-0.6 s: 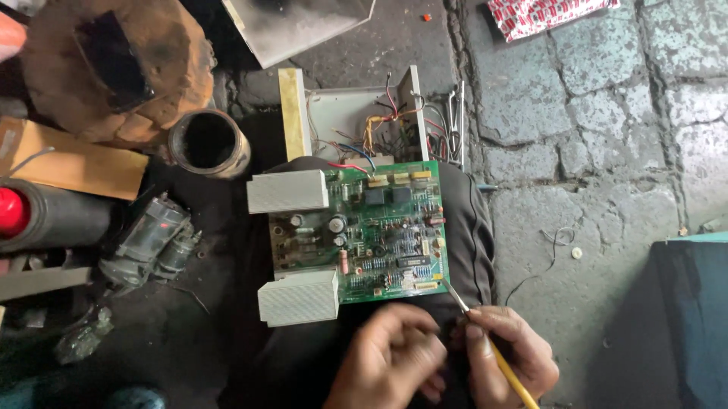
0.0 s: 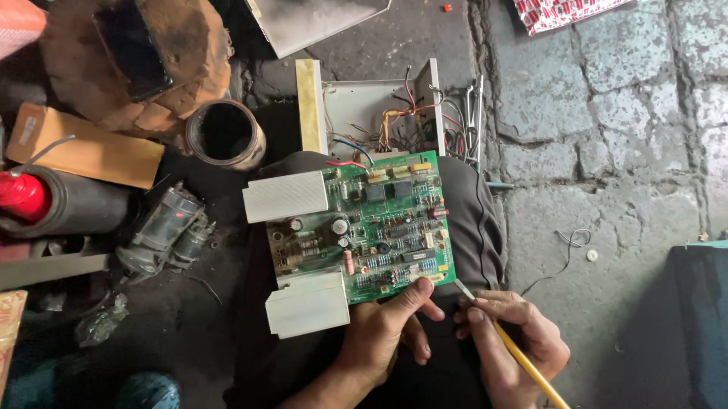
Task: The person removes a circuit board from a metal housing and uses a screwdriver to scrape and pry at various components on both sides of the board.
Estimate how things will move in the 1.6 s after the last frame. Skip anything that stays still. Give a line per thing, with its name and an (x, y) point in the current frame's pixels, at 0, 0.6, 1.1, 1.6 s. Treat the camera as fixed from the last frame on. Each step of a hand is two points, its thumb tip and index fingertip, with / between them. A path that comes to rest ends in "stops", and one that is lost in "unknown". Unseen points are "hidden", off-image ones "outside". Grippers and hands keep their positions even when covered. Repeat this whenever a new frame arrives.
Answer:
yellow screwdriver with green handle: (538, 377) (546, 353) (542, 350) (545, 342)
left hand: (425, 279)/(428, 279) (427, 273)/(428, 279) (427, 274)/(428, 283) (423, 279)/(424, 296)
right hand: (477, 309)/(477, 298) (473, 291)/(476, 292) (468, 292)/(468, 289) (467, 292)/(466, 284)

